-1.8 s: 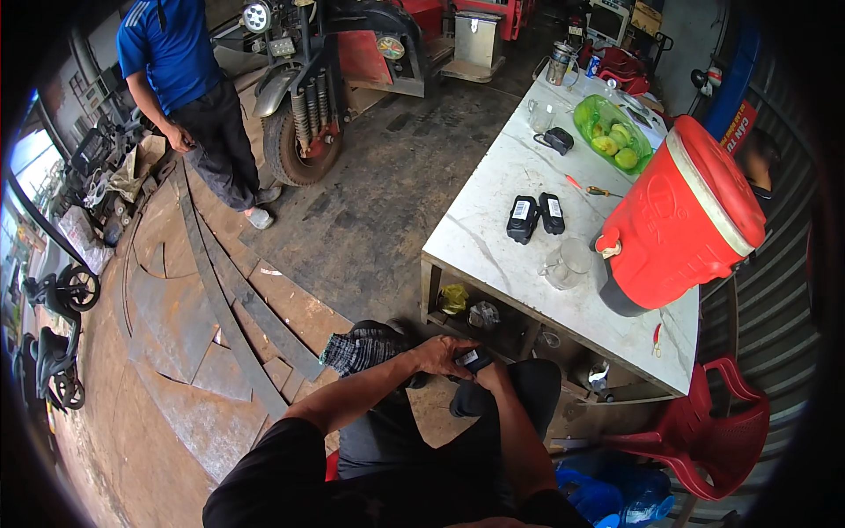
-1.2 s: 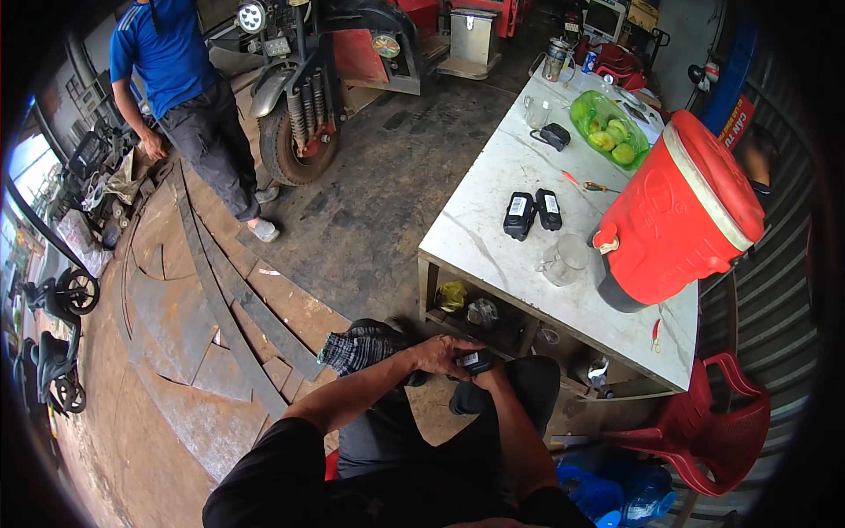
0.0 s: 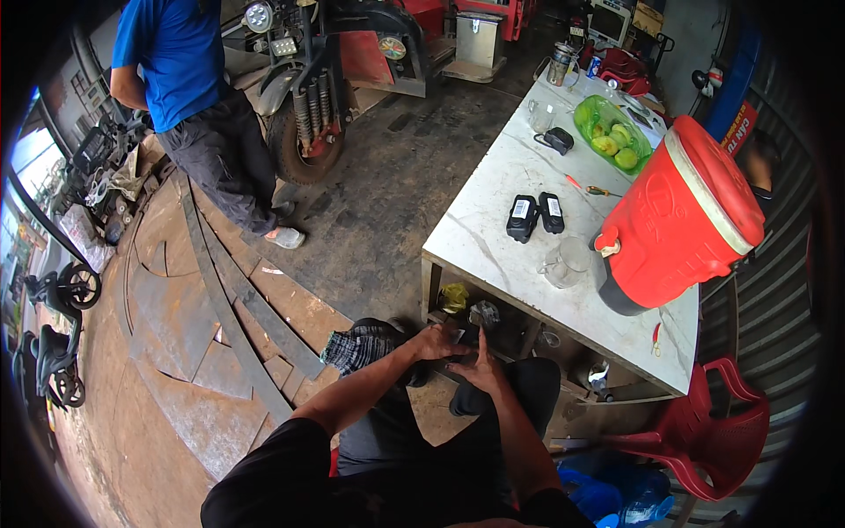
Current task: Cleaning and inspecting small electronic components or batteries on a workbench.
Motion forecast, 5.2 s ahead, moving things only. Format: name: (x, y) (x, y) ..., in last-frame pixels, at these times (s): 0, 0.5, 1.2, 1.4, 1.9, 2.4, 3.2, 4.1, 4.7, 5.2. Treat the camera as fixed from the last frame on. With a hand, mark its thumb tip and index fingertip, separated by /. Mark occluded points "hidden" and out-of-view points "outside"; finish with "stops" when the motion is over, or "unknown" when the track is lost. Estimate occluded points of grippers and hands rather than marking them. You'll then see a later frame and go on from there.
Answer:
left hand: (466, 356)/(468, 326) (465, 339)/(461, 336) (463, 347)/(466, 335) (464, 344)/(462, 329) (466, 350)/(467, 327) (469, 347)/(467, 329) (465, 346)/(467, 327) (466, 336)/(461, 327) (470, 328)/(456, 337) (466, 336)/(454, 327)
right hand: (449, 367)/(483, 328) (453, 370)/(461, 345) (461, 355)/(469, 340) (461, 355)/(470, 337) (461, 353)/(473, 336) (460, 353)/(472, 336) (460, 353)/(471, 342) (462, 356)/(475, 338) (480, 340)/(483, 336) (478, 340)/(482, 335)

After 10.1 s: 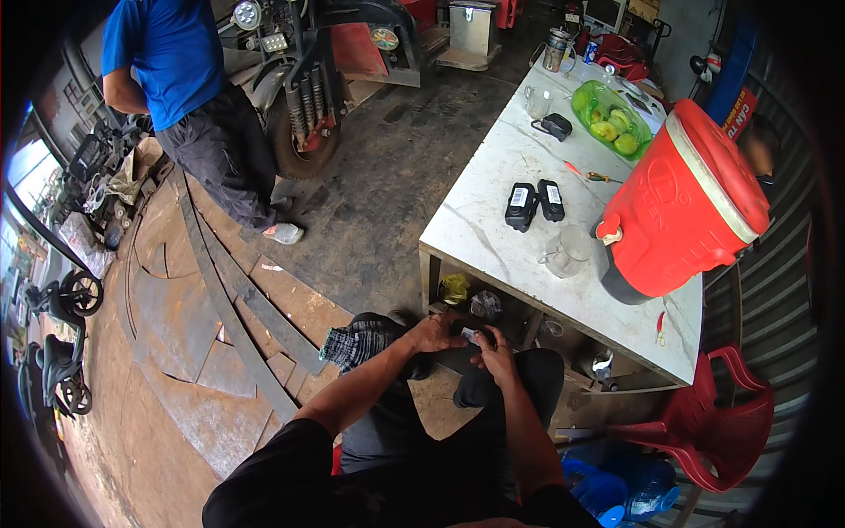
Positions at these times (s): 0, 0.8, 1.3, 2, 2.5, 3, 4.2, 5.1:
left hand: (466, 342)/(467, 317) (466, 343)/(465, 314) (469, 336)/(467, 317) (468, 337)/(462, 320) (467, 333)/(461, 322) (466, 332)/(460, 324) (460, 316)/(462, 309) (460, 323)/(464, 305)

